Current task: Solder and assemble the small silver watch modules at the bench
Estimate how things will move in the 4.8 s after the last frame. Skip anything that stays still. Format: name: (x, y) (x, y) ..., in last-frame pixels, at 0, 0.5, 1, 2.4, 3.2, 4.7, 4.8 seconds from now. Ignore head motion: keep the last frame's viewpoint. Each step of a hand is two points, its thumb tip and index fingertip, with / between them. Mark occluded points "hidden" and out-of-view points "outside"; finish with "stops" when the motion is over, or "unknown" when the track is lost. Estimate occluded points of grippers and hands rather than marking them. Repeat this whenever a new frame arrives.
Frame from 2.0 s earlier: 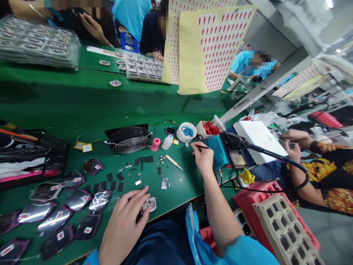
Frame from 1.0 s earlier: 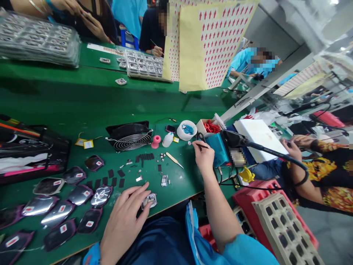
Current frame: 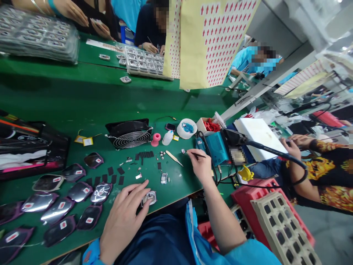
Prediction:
black tweezers: (197, 155) (205, 156) (201, 157) (189, 149) (198, 154) (206, 162) (211, 166)
small clear film piece: (183, 151) (190, 154) (185, 155) (177, 147) (185, 151) (195, 160) (197, 164)
right hand: (190, 152)/(186, 154) (194, 153)/(192, 156) (192, 153)/(189, 156) (183, 146)/(179, 150) (193, 150)/(190, 152) (200, 158)/(197, 162) (201, 163)/(199, 167)

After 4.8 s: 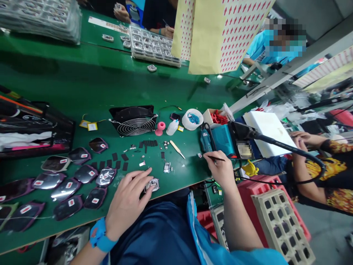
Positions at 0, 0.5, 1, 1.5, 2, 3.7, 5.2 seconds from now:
black tweezers: (215, 158) (214, 165) (181, 196) (181, 191) (222, 166) hidden (214, 176)
small clear film piece: (200, 155) (196, 160) (155, 187) (153, 189) (163, 168) hidden hidden
left hand: (153, 186)/(154, 179) (153, 186)/(154, 180) (154, 188)/(157, 186) (152, 190)/(155, 189) (161, 169)/(163, 170) (158, 174)/(158, 183) (143, 192)/(140, 198)
right hand: (204, 154)/(202, 158) (200, 161)/(196, 165) (168, 186)/(163, 189) (168, 187)/(167, 188) (198, 163)/(192, 166) unknown

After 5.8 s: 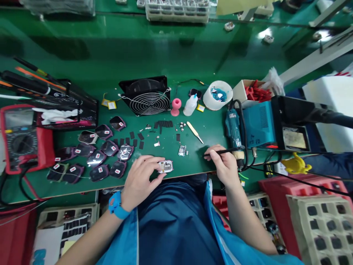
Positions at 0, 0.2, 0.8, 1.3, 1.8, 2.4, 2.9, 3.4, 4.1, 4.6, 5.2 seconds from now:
black tweezers: (221, 152) (207, 152) (217, 155) stops
open watch case with silver interior: (165, 166) (165, 167) (164, 165) (155, 160) (167, 158) (174, 152) (170, 153) (174, 148) stops
small watch circuit board: (183, 151) (183, 151) (182, 152) (183, 159) (189, 154) (171, 172) (157, 169) (173, 180) (177, 189) (177, 189) (181, 193)
left hand: (162, 171)/(161, 172) (162, 170)/(160, 173) (162, 170)/(159, 173) (150, 159)/(154, 156) (166, 163)/(164, 158) (171, 174)/(169, 170) (157, 170)/(155, 164) (169, 179)/(170, 173) (174, 197)/(180, 179) (172, 196)/(177, 178) (179, 192)/(176, 182)
right hand: (211, 151)/(206, 157) (203, 153)/(208, 164) (181, 155)/(178, 152) (181, 162)/(182, 158) (192, 155)/(189, 157) (173, 181)/(172, 177) (175, 167)/(169, 161) (181, 176)/(179, 182) (186, 185)/(186, 195) (187, 182)/(185, 193) (182, 183)/(183, 191)

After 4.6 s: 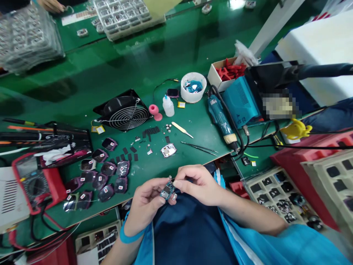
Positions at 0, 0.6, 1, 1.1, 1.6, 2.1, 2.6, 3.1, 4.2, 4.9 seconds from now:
black tweezers: (200, 147) (200, 147) (200, 147) (200, 147) (187, 141) (202, 146) (200, 149) stops
small watch circuit board: (168, 191) (175, 194) (165, 181) (156, 179) (155, 170) (157, 173) stops
left hand: (164, 200)/(168, 181) (172, 194)/(169, 185) (166, 180)/(167, 177) (161, 176)/(161, 175) (153, 174)/(154, 167) (154, 176)/(157, 168) (122, 171)/(123, 182) (69, 165)/(83, 167) outside outside
right hand: (172, 183)/(178, 193) (169, 185)/(177, 191) (178, 166)/(178, 169) (186, 155)/(186, 155) (194, 145)/(196, 148) (190, 150)/(192, 151) (189, 154)/(192, 152) (190, 153)/(191, 151) (189, 149)/(188, 150) (189, 150)/(189, 151)

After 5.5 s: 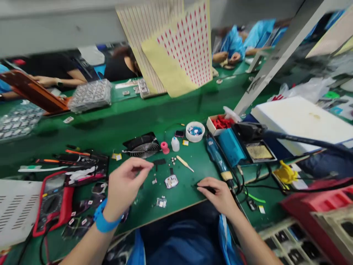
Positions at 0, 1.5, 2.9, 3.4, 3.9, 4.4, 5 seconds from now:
black tweezers: (205, 188) (194, 204) (191, 203) (190, 202) (190, 202) (188, 207) (188, 207)
small watch circuit board: (161, 202) (170, 207) stops
left hand: (149, 164)/(149, 166) (165, 213)/(169, 209) (165, 211)/(166, 211) (166, 211)/(167, 211) (169, 215)/(167, 213) stops
right hand: (197, 187)/(196, 189) (181, 206)/(179, 206) (179, 205)/(178, 204) (179, 205)/(177, 204) (179, 204)/(178, 204) (178, 209)/(174, 207) (178, 209)/(174, 206)

